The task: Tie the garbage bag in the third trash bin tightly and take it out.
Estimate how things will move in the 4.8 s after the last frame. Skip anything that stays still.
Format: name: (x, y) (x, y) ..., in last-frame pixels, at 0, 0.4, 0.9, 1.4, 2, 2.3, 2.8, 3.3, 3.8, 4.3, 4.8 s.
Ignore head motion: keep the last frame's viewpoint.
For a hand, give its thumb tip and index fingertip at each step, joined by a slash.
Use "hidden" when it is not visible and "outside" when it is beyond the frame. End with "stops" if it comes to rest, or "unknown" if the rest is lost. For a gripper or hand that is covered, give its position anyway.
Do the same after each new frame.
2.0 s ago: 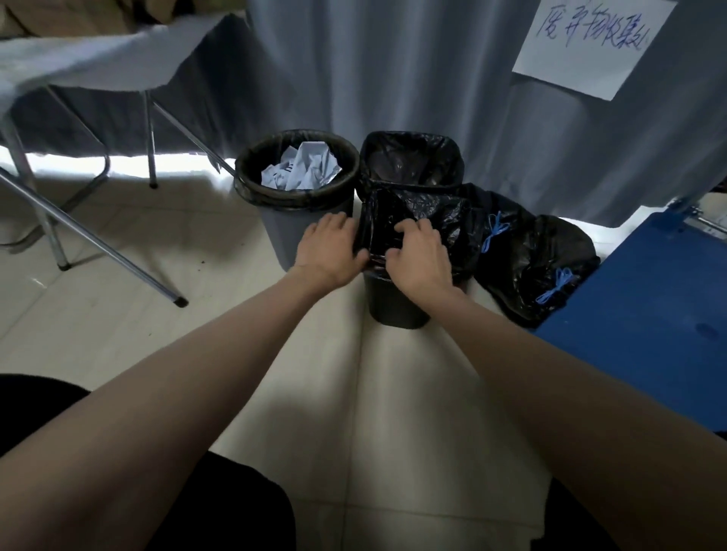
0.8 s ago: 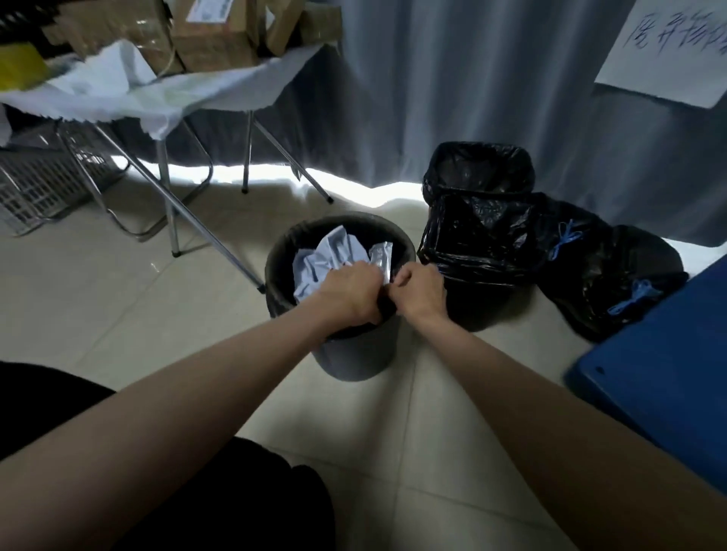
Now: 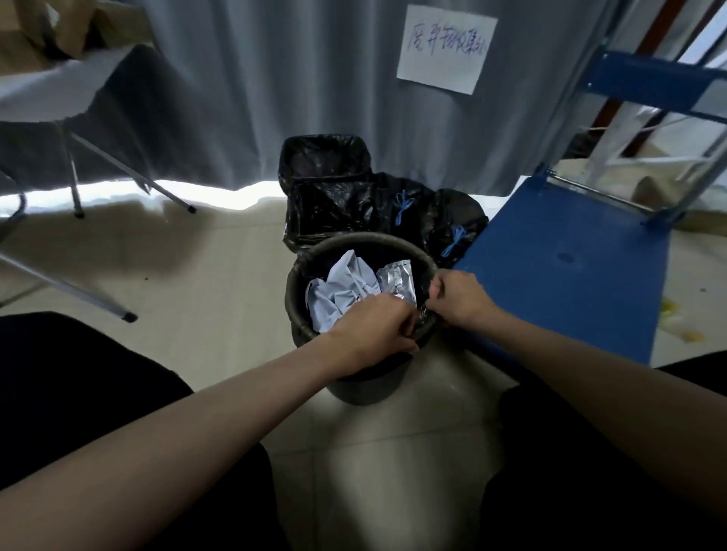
round gray trash bin: (361, 320) (379, 315) (382, 318) (382, 322) (384, 324) (384, 325) (380, 330) stops
black garbage bag with blue drawstring: (361, 298) (383, 297) (387, 298) stops
left hand: (415, 348)/(403, 333) (394, 262)/(382, 260) (343, 250)/(354, 234) (370, 245)/(373, 229) (421, 259)/(432, 240) (421, 262)/(428, 246) (428, 249)/(431, 251) (415, 252)/(422, 244) (389, 229)/(401, 230) (387, 221)/(396, 215) (365, 227)/(362, 226)
right hand: (432, 301)/(435, 299) (454, 294)/(451, 286) (462, 259)/(461, 279) (459, 278)/(457, 279) (462, 260)/(455, 262) (443, 244)/(440, 252) (440, 248)/(441, 241) (443, 250)/(445, 243) (440, 255)/(441, 250) (440, 247)/(445, 240) (450, 245)/(452, 239)

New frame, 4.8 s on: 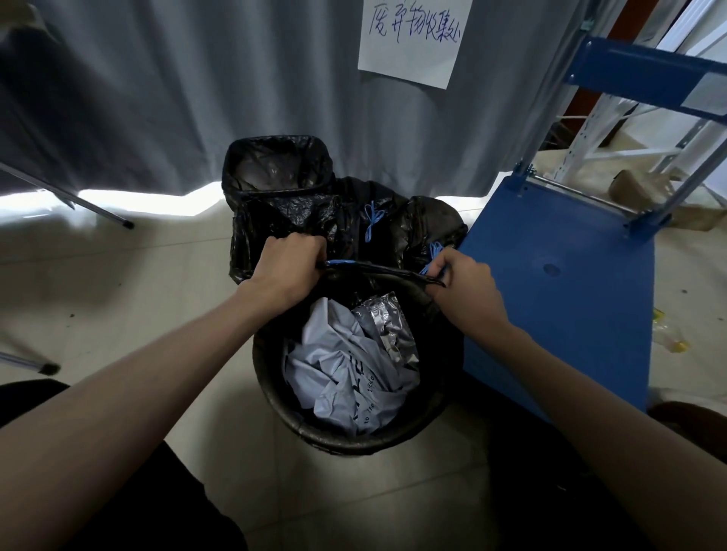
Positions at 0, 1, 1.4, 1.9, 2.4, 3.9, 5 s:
black garbage bag with blue drawstring: (358, 357) (352, 349) (362, 348) (363, 352) (363, 352) (370, 356) (368, 368)
left hand: (326, 262)/(322, 260) (297, 266)/(287, 247) (446, 390)/(449, 374) (454, 414)/(426, 391) (418, 429)/(417, 411) (364, 455)/(354, 441) (316, 422)/(306, 407)
right hand: (430, 284)/(432, 277) (427, 334)/(441, 332) (468, 348)/(484, 343) (472, 320)/(476, 325) (483, 330)/(484, 331) (398, 419)/(389, 404) (414, 447)/(417, 436)

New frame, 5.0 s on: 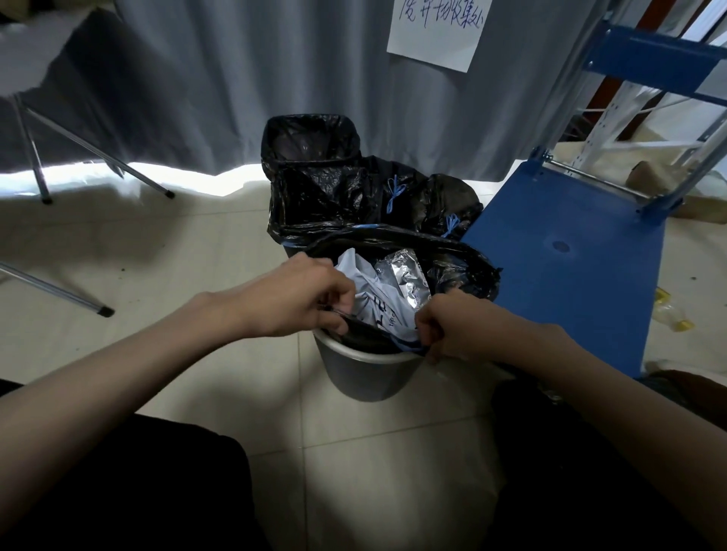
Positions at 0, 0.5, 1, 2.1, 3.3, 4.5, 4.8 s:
left hand: (348, 328)/(341, 314) (296, 277)/(306, 281) (304, 269)/(285, 281) (335, 232)/(339, 222) (394, 194)/(392, 193) (392, 216)/(382, 211) (387, 208)/(378, 210)
right hand: (427, 361)/(430, 346) (439, 365)/(440, 350) (430, 369)/(434, 353) (409, 235)/(402, 230) (390, 220)/(387, 203) (375, 193)/(373, 186) (381, 226)/(387, 206)

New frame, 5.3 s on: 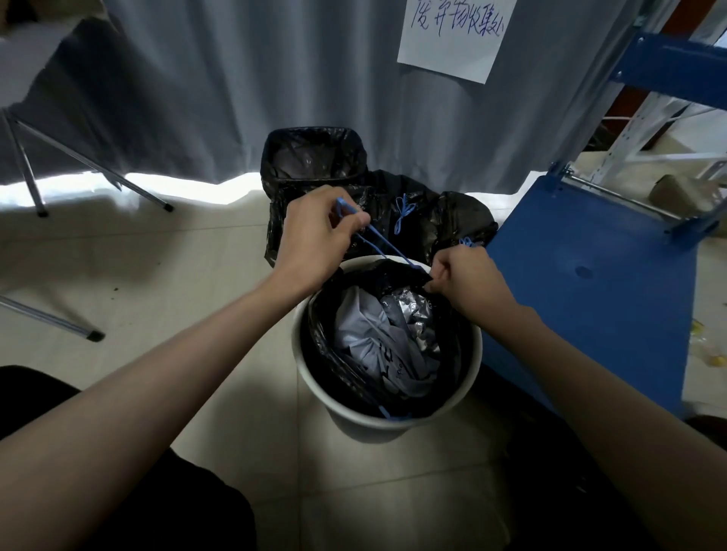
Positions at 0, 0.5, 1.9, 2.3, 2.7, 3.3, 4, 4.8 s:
black garbage bag with blue drawstring: (384, 339) (387, 342) (390, 358) (398, 360) (401, 361) (398, 365) (391, 353) (387, 342)
left hand: (366, 214)/(362, 219) (395, 253)/(386, 229) (398, 343)/(395, 351) (396, 359)/(382, 355) (388, 369)/(364, 357) (416, 333)/(411, 332) (395, 320)/(391, 312) (373, 288)/(372, 285)
right hand: (428, 286)/(437, 284) (384, 252)/(386, 261) (415, 359)/(417, 359) (432, 310)/(441, 323) (431, 273)/(439, 281) (442, 220)/(424, 228) (414, 290)/(412, 293) (398, 212)/(385, 224)

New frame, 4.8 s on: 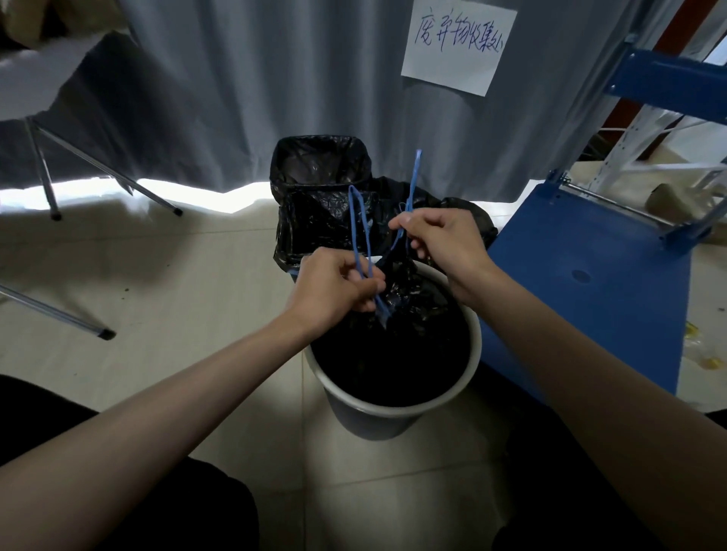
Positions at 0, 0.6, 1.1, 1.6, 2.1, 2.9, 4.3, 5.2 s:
left hand: (379, 285)/(378, 281) (388, 261)/(384, 255) (394, 254)/(391, 247) (373, 265)/(367, 260) (377, 265)/(364, 261) (421, 273)/(400, 284) (386, 280)/(386, 275) (376, 289)/(367, 290)
right hand: (403, 214)/(391, 224) (427, 249)/(410, 258) (379, 277)/(375, 295) (401, 258)/(392, 269) (399, 256)/(395, 272) (417, 250)/(406, 263) (384, 295)/(397, 285) (427, 292)/(442, 303)

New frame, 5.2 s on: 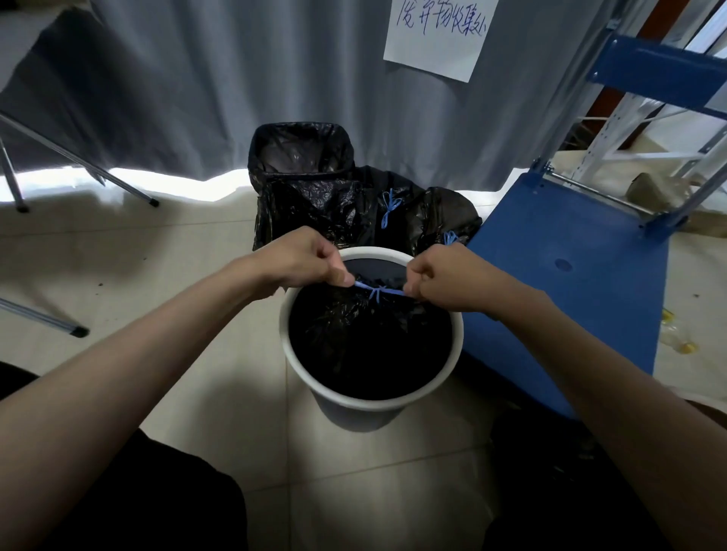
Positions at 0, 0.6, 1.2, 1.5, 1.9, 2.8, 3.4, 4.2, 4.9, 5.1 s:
left hand: (355, 281)/(346, 282) (376, 309)/(349, 289) (386, 304)/(374, 303) (358, 292)/(351, 287) (358, 265)/(355, 258) (361, 243)/(346, 267) (374, 212)/(363, 233) (406, 285)/(390, 287) (398, 276)/(392, 260) (401, 286)/(397, 270)
right hand: (407, 283)/(423, 294) (395, 316)/(408, 302) (391, 294)/(378, 308) (385, 271)/(379, 277) (367, 271)/(362, 277) (388, 255)/(375, 262) (386, 248)/(374, 256) (398, 250)/(387, 258) (404, 250)/(404, 270) (402, 254)/(399, 270)

